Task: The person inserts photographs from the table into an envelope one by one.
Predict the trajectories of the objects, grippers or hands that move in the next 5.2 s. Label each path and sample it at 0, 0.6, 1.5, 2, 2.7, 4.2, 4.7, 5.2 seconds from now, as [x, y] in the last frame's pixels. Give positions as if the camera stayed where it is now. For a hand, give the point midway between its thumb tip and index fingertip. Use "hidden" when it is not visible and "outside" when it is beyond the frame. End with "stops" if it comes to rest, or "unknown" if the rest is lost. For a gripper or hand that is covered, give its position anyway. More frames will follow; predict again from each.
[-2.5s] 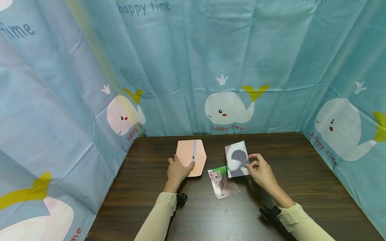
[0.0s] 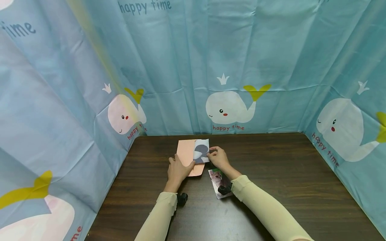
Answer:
right hand: [205, 153] [198, 154] [192, 155] [192, 156] [191, 155] [222, 173] [230, 184] [227, 186]

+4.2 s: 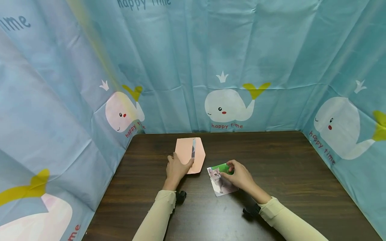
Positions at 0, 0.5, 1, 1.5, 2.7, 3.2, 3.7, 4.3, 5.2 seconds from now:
cat photograph with green background: [222, 179] [222, 179] [226, 180] [225, 183] [225, 182] [226, 160] [216, 149] [208, 148] [201, 149]
right hand: [221, 171] [228, 182] [226, 184] [227, 185] [226, 179] [226, 162] [216, 152] [208, 150] [197, 152]

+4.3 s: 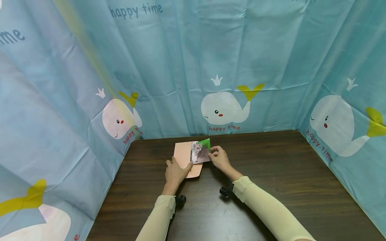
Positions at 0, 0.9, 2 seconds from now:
cat photograph with green background: [201, 151] [195, 152] [192, 152]
right hand: [206, 153] [195, 155] [188, 156]

